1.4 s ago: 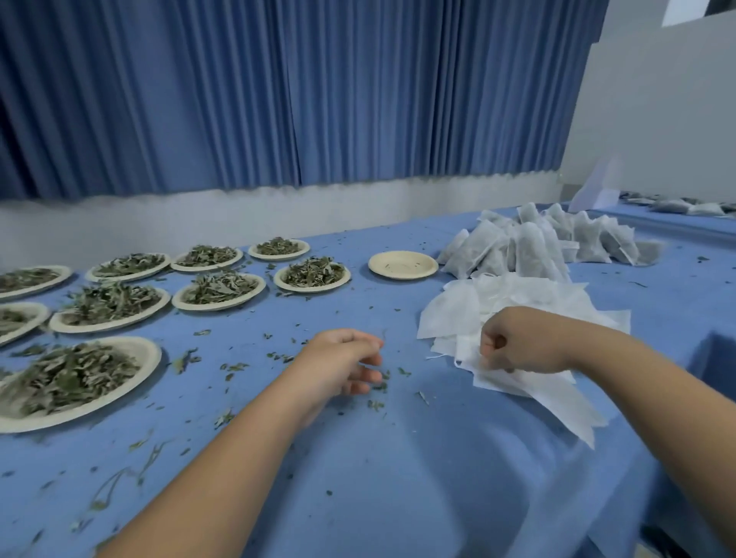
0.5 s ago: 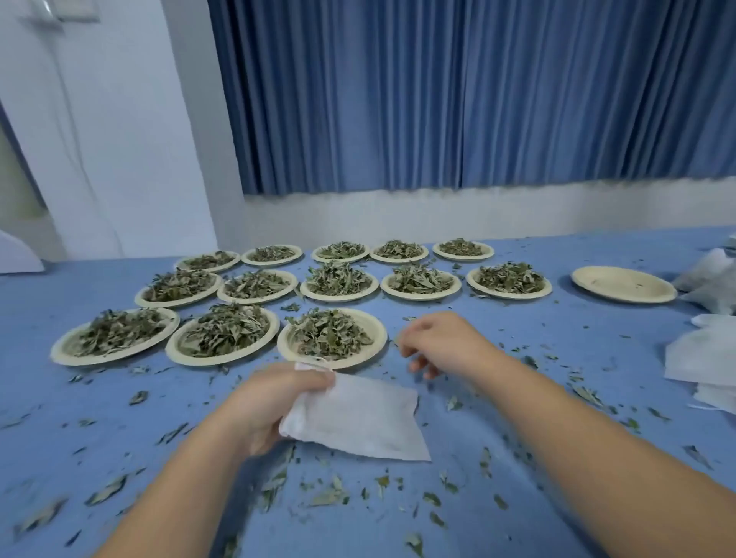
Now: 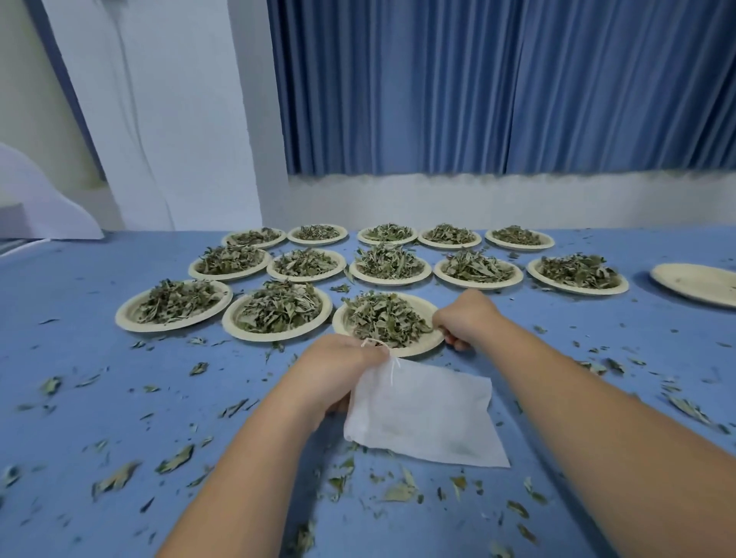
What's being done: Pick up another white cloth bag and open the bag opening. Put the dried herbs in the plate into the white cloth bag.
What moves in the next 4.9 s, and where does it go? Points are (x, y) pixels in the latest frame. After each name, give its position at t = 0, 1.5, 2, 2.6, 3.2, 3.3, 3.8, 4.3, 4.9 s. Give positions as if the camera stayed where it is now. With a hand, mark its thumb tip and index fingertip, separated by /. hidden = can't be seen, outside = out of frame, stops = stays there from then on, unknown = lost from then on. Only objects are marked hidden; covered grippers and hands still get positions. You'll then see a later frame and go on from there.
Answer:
white cloth drawstring bag: (423, 411) (466, 319) (480, 320) (484, 313) (489, 319) (487, 318) (494, 325) (498, 326) (474, 318)
paper plate of dried herbs: (389, 323) (567, 425) stops
left hand: (388, 346)/(378, 362) (452, 322)/(459, 324) (461, 303)/(451, 286) (501, 328)/(489, 339) (479, 317)/(459, 319) (479, 323)/(459, 320) (469, 314)/(472, 318) (478, 320)/(493, 320) (450, 303)/(459, 304)
right hand: (442, 327)/(444, 337) (478, 344)/(462, 308) (507, 321)/(493, 315) (488, 317)/(497, 295) (510, 318)/(507, 289) (507, 318)/(505, 285) (501, 319)/(494, 288) (513, 336)/(504, 314) (521, 435)/(480, 360)

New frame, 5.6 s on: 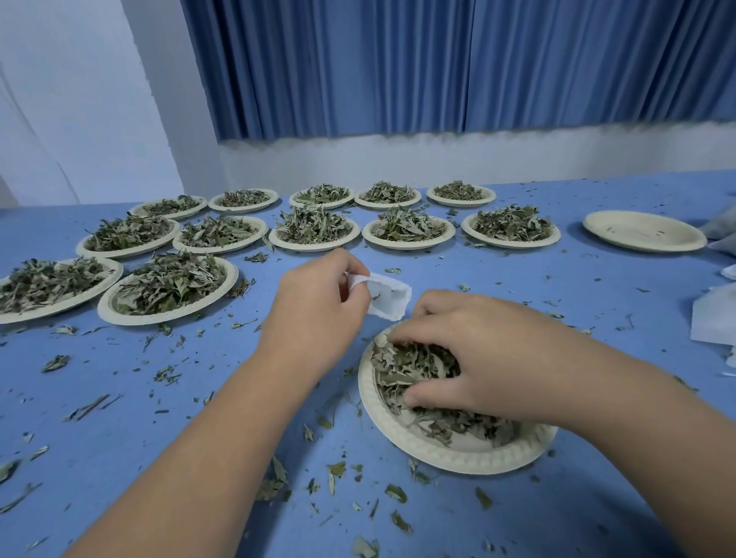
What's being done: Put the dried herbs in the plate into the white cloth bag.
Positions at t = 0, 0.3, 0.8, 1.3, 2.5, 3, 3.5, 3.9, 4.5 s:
white cloth drawstring bag: (385, 296) (386, 296) (387, 300) (392, 307) (399, 306) (392, 299) (378, 296) (405, 303) (397, 306)
handful of dried herbs: (425, 362) (415, 368) (425, 354) (441, 308) (431, 310) (412, 307) (412, 305) (418, 315) (424, 311)
left hand: (358, 275)/(367, 279) (360, 277)/(368, 280) (359, 279)/(368, 283) (376, 281)/(382, 288) (399, 289)/(404, 299) (397, 287)/(406, 299) (405, 290)/(412, 302) (391, 286)/(401, 300) (388, 284)/(395, 300)
right hand: (391, 395)/(373, 338) (379, 387)/(377, 353) (388, 366)/(379, 350) (413, 315)/(401, 302) (404, 315)/(407, 317) (405, 323)/(412, 306) (408, 311)/(420, 307) (420, 293)/(443, 293) (406, 326)/(419, 303)

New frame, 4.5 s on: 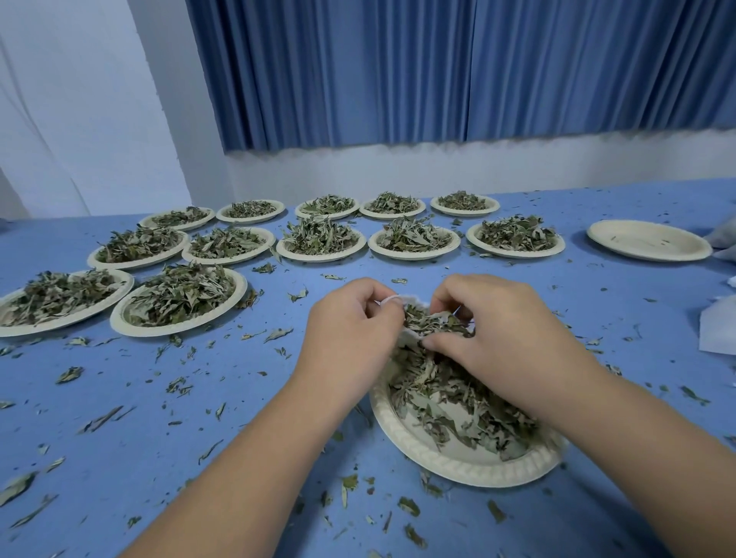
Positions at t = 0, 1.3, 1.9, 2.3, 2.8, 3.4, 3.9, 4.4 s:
white cloth drawstring bag: (406, 318) (411, 319) (410, 316) (413, 317) (412, 317) (418, 318) (415, 307) (415, 304)
handful of dried herbs: (434, 323) (441, 317) (443, 313) (428, 311) (424, 313) (425, 312) (420, 310) (420, 306)
left hand: (397, 296)/(404, 312) (411, 300)/(421, 311) (410, 296)/(422, 308) (412, 296)/(421, 307) (410, 295)/(419, 305) (414, 293)/(424, 304) (402, 288)/(410, 298) (401, 286)/(406, 298)
right hand: (416, 338)/(428, 315) (415, 324)/(423, 321) (415, 321)/(416, 318) (414, 320)/(425, 314) (423, 314)/(414, 304) (422, 313)/(432, 309) (432, 293)/(425, 281) (429, 318)/(433, 308)

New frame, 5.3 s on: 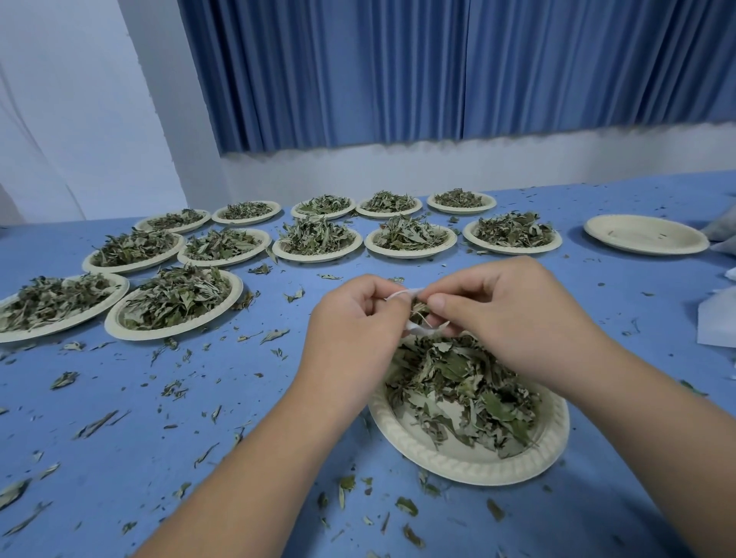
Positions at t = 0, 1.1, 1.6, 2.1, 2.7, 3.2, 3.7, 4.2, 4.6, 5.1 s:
white cloth drawstring bag: (419, 313) (434, 310) (414, 298) (403, 293) (393, 290) (396, 294) (419, 304) (426, 312) (422, 314) (425, 321)
handful of dried herbs: (421, 312) hidden (410, 301) hidden hidden hidden hidden hidden hidden hidden
handful of dried herbs: hidden hidden hidden (469, 363) (468, 364) (473, 343) (485, 317) (491, 291) (477, 302) (467, 322)
left hand: (407, 291)/(415, 301) (428, 289)/(441, 305) (399, 281)/(410, 292) (376, 268)/(393, 278) (369, 270)/(382, 280) (372, 278)/(384, 289) (397, 290)/(405, 304) (405, 294)/(417, 305) (406, 292)/(419, 308) (427, 298)/(438, 313)
right hand: (424, 294)/(413, 303) (420, 315)/(418, 299) (414, 297)/(414, 291) (444, 288)/(447, 290) (437, 376)/(427, 340) (458, 346)/(448, 330) (473, 322)/(450, 298) (498, 298)/(464, 276) (478, 310)/(450, 292) (462, 322)/(455, 329)

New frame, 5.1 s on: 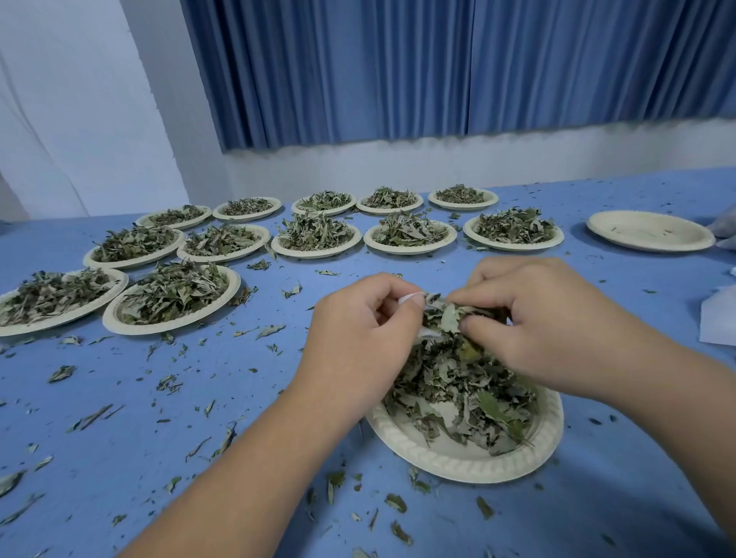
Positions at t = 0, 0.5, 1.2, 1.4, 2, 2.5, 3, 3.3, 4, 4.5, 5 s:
handful of dried herbs: (460, 318) (459, 324) (467, 321) (460, 322) (451, 320) (458, 318) (459, 308) (437, 306) (436, 311) (430, 311) hidden
left hand: (420, 294)/(430, 308) (433, 300)/(441, 308) (446, 307)/(449, 312) (430, 297)/(436, 306) (419, 278)/(424, 297) (442, 284)/(444, 304) (431, 279)/(434, 302) (417, 273)/(421, 294) (423, 278)/(428, 300) (419, 277)/(421, 297) (431, 282)/(436, 302)
right hand: (455, 318)/(448, 326) (446, 318)/(450, 331) (444, 312)/(436, 312) (427, 328)/(424, 320) (435, 315)/(448, 340) (441, 299)/(446, 328) (433, 309)/(436, 316) (429, 312)/(415, 299) (427, 314)/(427, 306) (425, 327)/(424, 306) (424, 314)/(440, 279)

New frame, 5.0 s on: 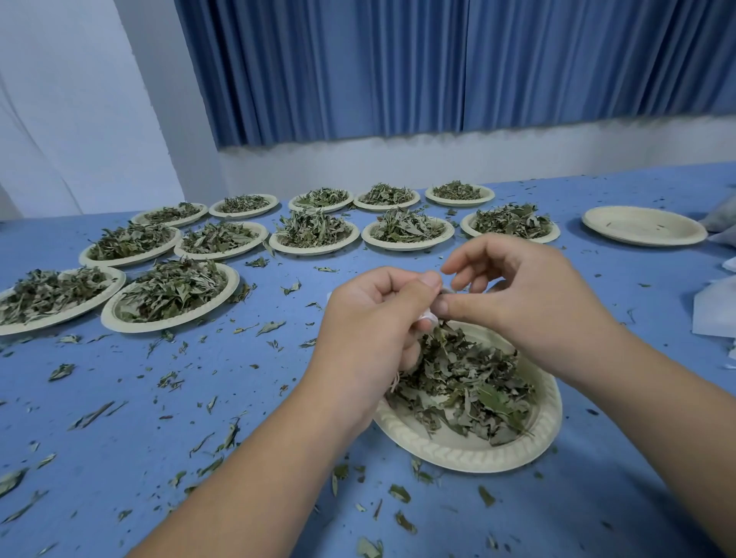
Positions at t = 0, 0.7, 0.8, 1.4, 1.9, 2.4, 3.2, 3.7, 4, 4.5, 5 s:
white cloth drawstring bag: (430, 312) (435, 318) (437, 319) (418, 292) (427, 292) (425, 298) (429, 296) (409, 289) (411, 290) (405, 284) (435, 300)
handful of dried herbs: hidden hidden hidden (425, 287) (430, 294) (430, 289) hidden hidden hidden (405, 284) hidden
left hand: (432, 277)/(437, 297) (436, 286)/(441, 302) (438, 287)/(442, 304) (403, 265)/(407, 283) (418, 272)/(423, 289) (418, 268)/(425, 287) (422, 266)/(429, 282) (394, 257)/(403, 279) (402, 257)/(412, 278) (386, 249)/(392, 269) (424, 266)/(429, 287)
right hand: (425, 308)/(440, 273) (432, 299)/(440, 297) (432, 300)/(442, 299) (415, 312)/(434, 277) (431, 296)/(428, 291) (421, 304)/(425, 285) (419, 295)/(399, 275) (384, 284)/(387, 289) (400, 290)/(399, 289) (406, 279)/(396, 282) (412, 295)/(420, 291)

